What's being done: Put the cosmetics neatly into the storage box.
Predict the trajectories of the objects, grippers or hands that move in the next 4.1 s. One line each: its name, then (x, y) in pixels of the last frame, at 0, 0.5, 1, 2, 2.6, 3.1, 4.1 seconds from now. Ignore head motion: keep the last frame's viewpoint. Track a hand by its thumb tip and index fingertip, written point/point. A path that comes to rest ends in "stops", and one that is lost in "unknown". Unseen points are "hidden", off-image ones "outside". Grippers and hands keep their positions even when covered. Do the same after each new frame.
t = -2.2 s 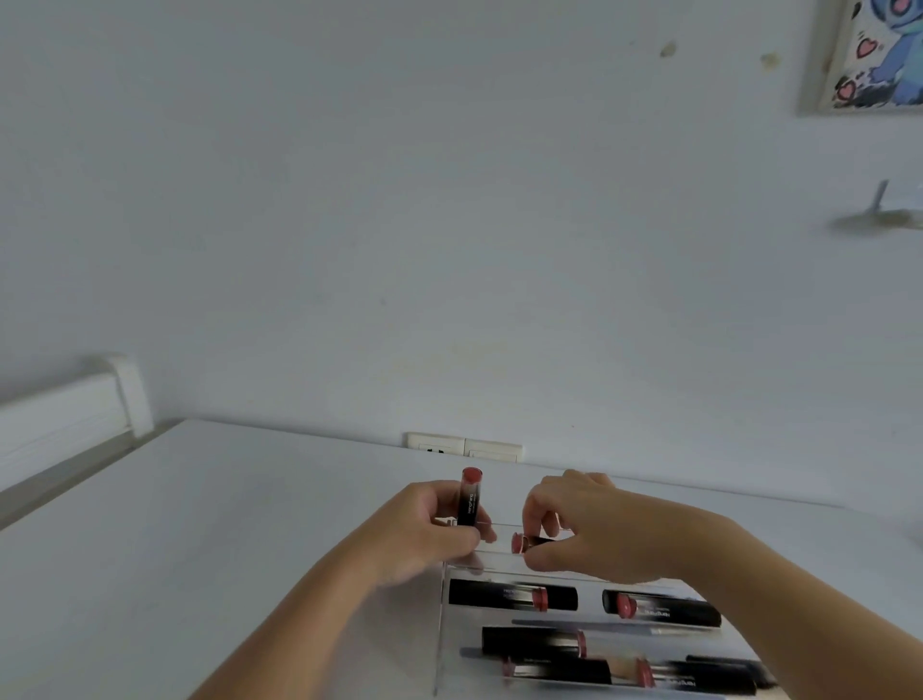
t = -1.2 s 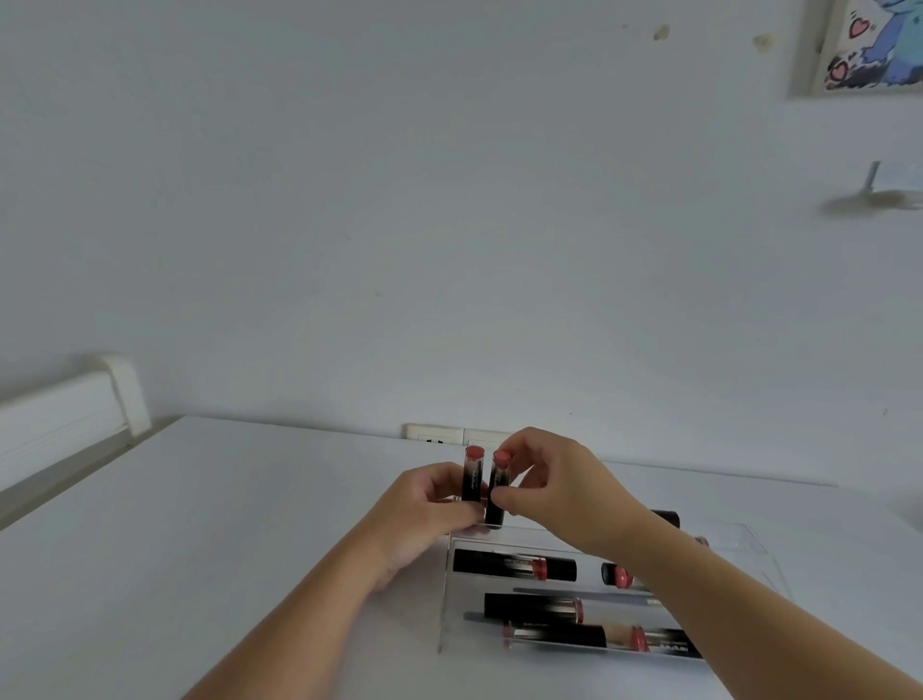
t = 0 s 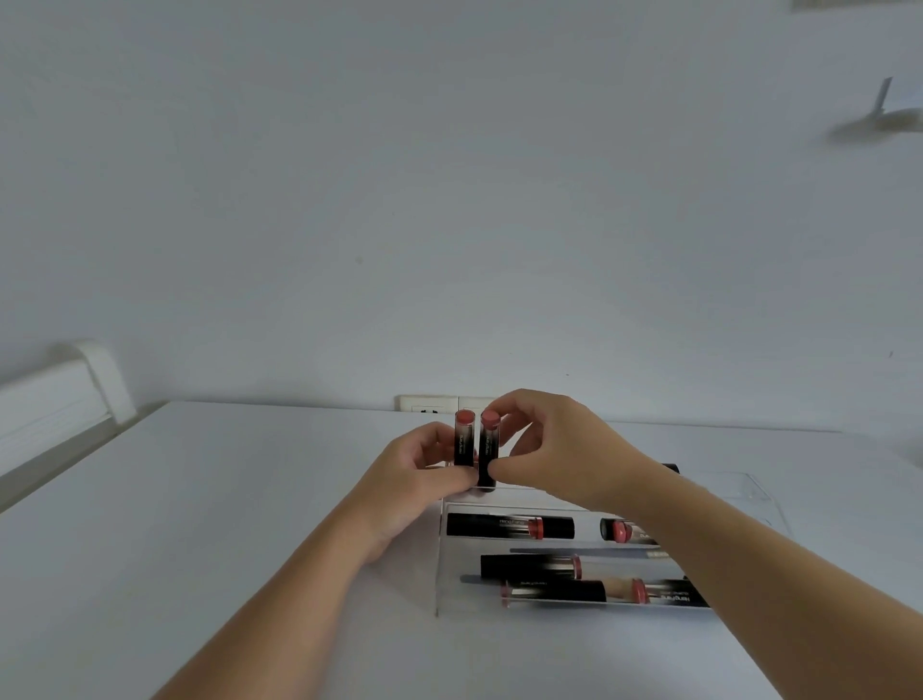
black lipstick with coral top: (669, 469) (669, 469) (627, 471) (518, 462) (512, 455) stops
left hand: (480, 471)/(480, 447) (476, 470)/(479, 452) (478, 472)/(483, 448) (458, 478)/(473, 455) (462, 477)/(473, 457) (460, 477)/(472, 458) (469, 478)/(475, 453)
right hand: (491, 464)/(479, 424) (614, 463)/(599, 439) (591, 470)/(592, 467) (519, 472)/(518, 443) (503, 481)/(504, 440) (505, 471)/(515, 461) (632, 472)/(630, 476)

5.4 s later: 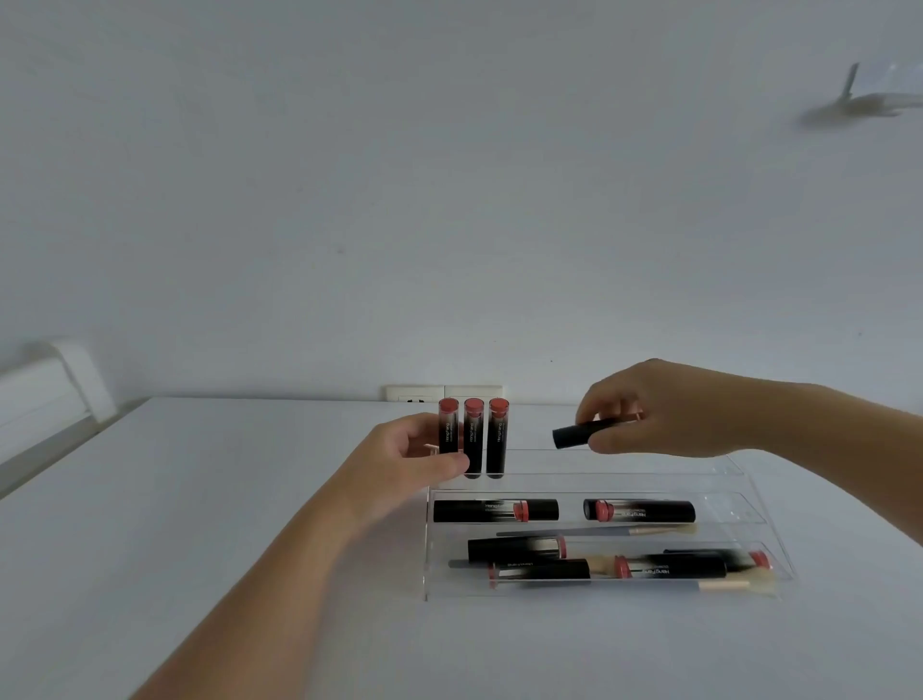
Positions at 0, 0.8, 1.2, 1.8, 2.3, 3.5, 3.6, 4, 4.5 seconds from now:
black lipstick with mauve top: (596, 430) (531, 437) (525, 438) stops
left hand: (465, 459)/(473, 432) (482, 459)/(481, 434) (482, 458)/(482, 433) (481, 460)/(481, 435) (480, 459)/(482, 435) (482, 460)/(483, 431) (482, 460)/(483, 431) (481, 460)/(482, 431) (453, 417)/(445, 402)
right hand: (586, 442)/(583, 440) (531, 456)/(524, 444) (521, 465)/(543, 448) (514, 462)/(523, 435) (500, 468)/(509, 451) (511, 461)/(528, 455) (511, 463)/(528, 458) (511, 465)/(526, 459) (558, 452)/(566, 430)

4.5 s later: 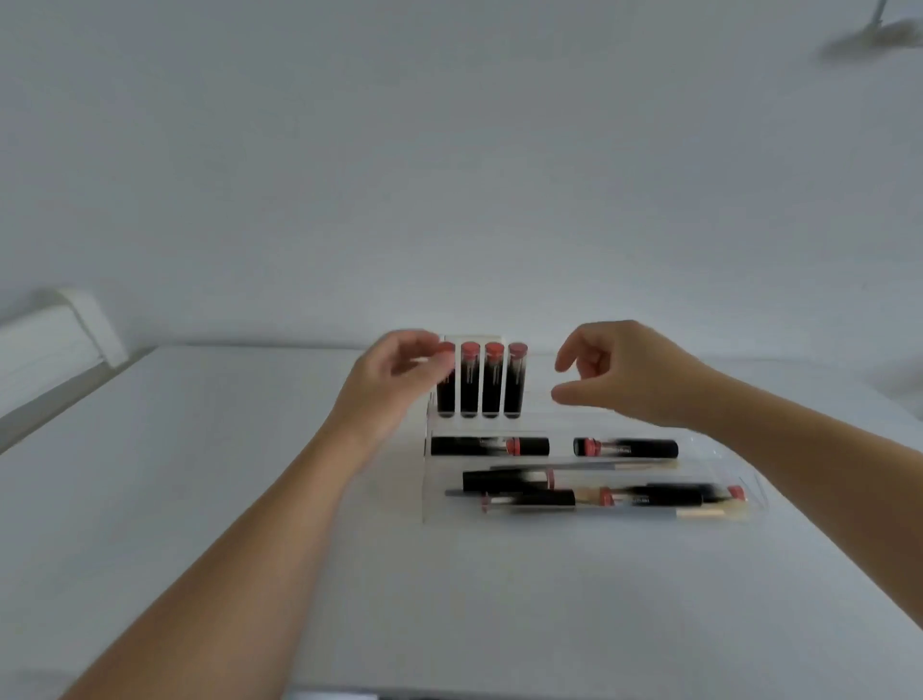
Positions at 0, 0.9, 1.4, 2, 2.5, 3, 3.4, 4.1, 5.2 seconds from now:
black lipstick with coral top: (476, 446) (502, 446) (461, 426) (445, 426) stops
black lipstick with pink top: (532, 446) (532, 446) (524, 452) (541, 454) (542, 453) (562, 449) (580, 441) (500, 428) (475, 423)
left hand: (450, 361)/(443, 348) (516, 435)/(533, 416) (474, 411)/(485, 389) (441, 420)/(453, 385) (454, 420)/(445, 384) (455, 425)/(447, 387) (450, 422)/(444, 390) (447, 425)/(450, 383) (448, 435)/(440, 381)
right hand: (551, 395)/(559, 374) (531, 421)/(518, 431) (539, 442)/(550, 445) (547, 441)/(545, 431) (504, 442)/(468, 441) (523, 444)/(509, 446) (538, 418)/(521, 421) (493, 402)/(490, 402) (477, 422)/(463, 384)

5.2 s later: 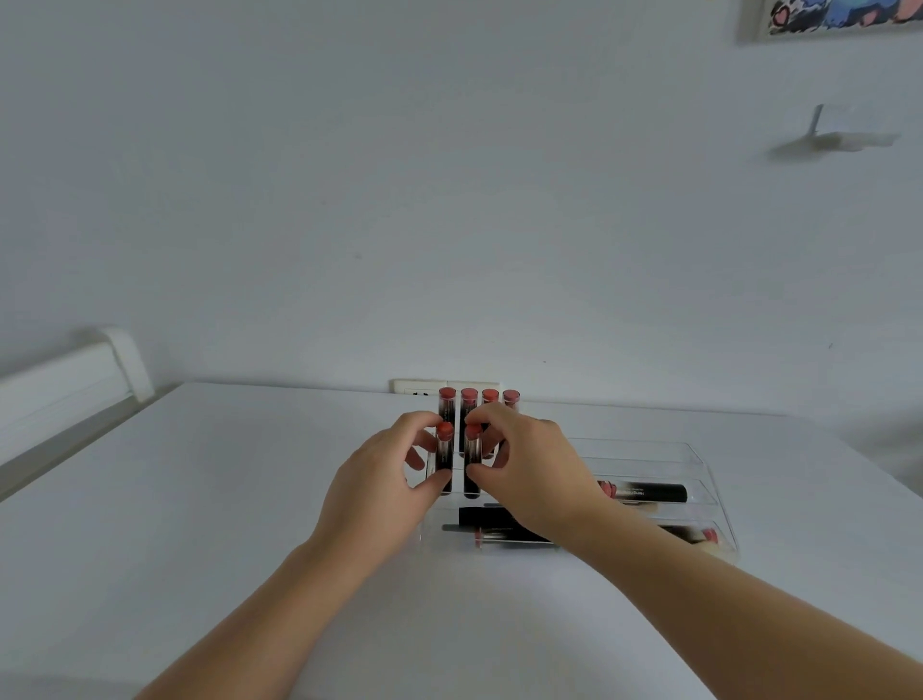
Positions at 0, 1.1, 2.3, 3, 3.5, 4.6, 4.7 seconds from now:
black lipstick with rose top: (645, 492) (645, 492) (645, 492) (645, 492) (636, 493) (492, 463) (493, 464)
left hand: (447, 472)/(441, 421) (447, 475)/(439, 422) (446, 476)/(434, 422) (469, 480)/(425, 396) (471, 499)/(452, 427) stops
right hand: (474, 459)/(462, 425) (473, 461)/(456, 415) (469, 467)/(458, 416) (586, 466)/(577, 456) (608, 488)/(606, 479) (491, 445)/(497, 444) (492, 446)/(497, 443)

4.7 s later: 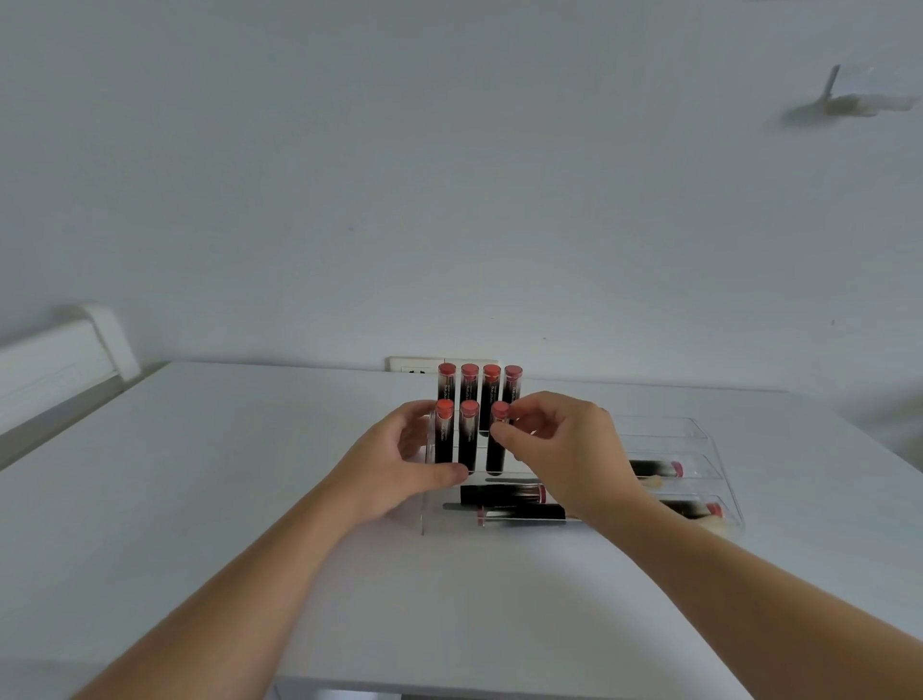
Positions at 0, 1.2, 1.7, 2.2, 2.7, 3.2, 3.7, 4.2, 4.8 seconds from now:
black lipstick with mauve top: (646, 469) (646, 469) (646, 469) (646, 469) (635, 471) (635, 469) (635, 467) (628, 459) (575, 432)
right hand: (494, 421)/(498, 419) (490, 443)/(487, 435) (492, 445)/(489, 434) (598, 423)/(606, 432) (589, 448)/(669, 460) (596, 450)/(675, 468) (650, 464)/(688, 484) (637, 450)/(660, 469) (571, 419)/(564, 391)

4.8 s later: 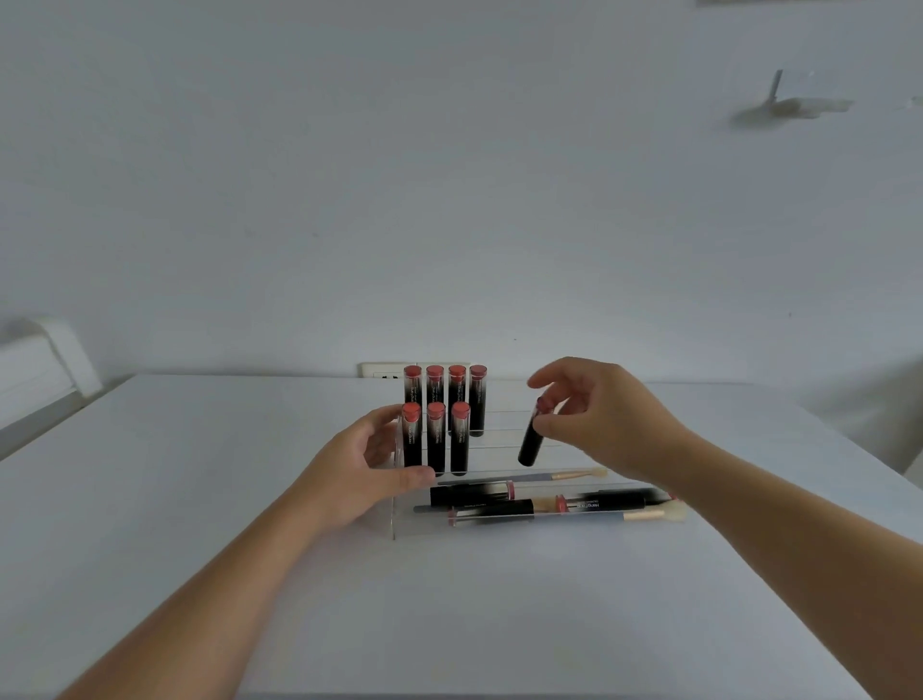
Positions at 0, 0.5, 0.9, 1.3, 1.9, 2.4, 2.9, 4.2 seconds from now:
black lipstick with mauve top: (537, 432) (508, 437) (501, 437) (500, 436) (491, 435) (485, 436) stops
left hand: (435, 476)/(414, 404) (435, 475)/(414, 405) (435, 475)/(417, 407) (436, 476)/(416, 406) (436, 477)/(418, 406) (436, 476)/(419, 406) (439, 475)/(420, 408) (412, 489)/(389, 461)
right hand: (536, 418)/(527, 391) (515, 438)/(493, 406) (492, 439)/(498, 414) (495, 449)/(497, 431) (496, 451)/(490, 429) (482, 450)/(484, 428) (482, 450)/(478, 429) (545, 469)/(529, 463)

